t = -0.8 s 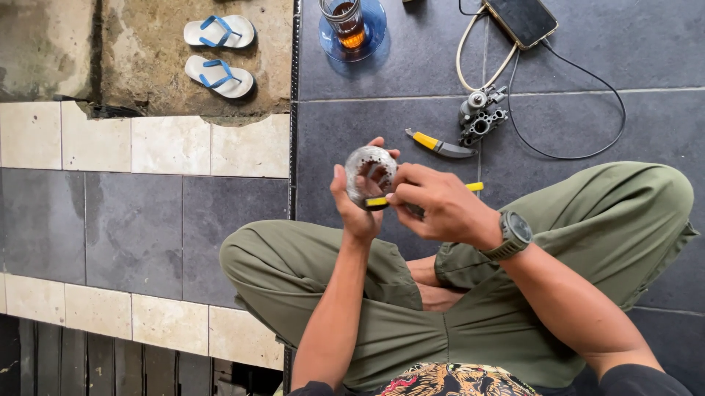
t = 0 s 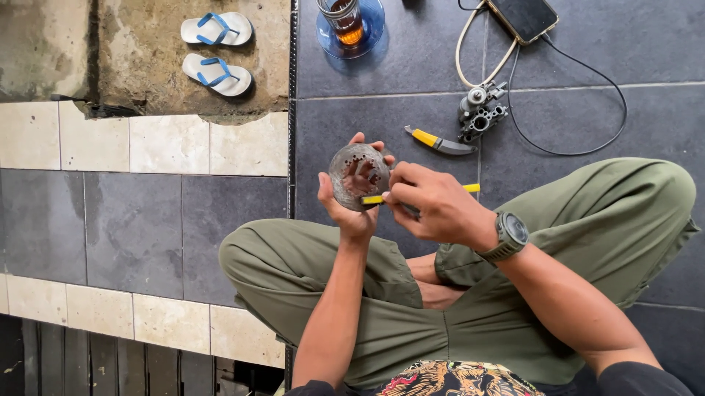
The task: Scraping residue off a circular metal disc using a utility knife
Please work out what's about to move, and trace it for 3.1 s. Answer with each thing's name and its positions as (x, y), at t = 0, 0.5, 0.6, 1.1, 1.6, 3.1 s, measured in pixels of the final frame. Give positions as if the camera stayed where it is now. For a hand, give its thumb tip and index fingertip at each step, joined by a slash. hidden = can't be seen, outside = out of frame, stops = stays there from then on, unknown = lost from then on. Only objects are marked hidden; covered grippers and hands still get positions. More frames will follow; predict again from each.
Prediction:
round perforated metal disc: (359, 176) (358, 176) (359, 177) (364, 177) (365, 179) (380, 183)
thin yellow-handled scraping tool: (378, 199) (389, 182) (392, 181) (396, 176) (398, 176) (393, 172)
left hand: (318, 175)/(360, 136) (317, 175)/(358, 135) (316, 175)/(358, 136) (322, 175)/(363, 137) (323, 177)/(365, 137) (348, 178)/(390, 141)
right hand: (392, 203)/(402, 206) (402, 187)/(415, 191) (403, 190)/(417, 190) (407, 184)/(419, 187) (405, 184)/(417, 188) (391, 181)/(400, 186)

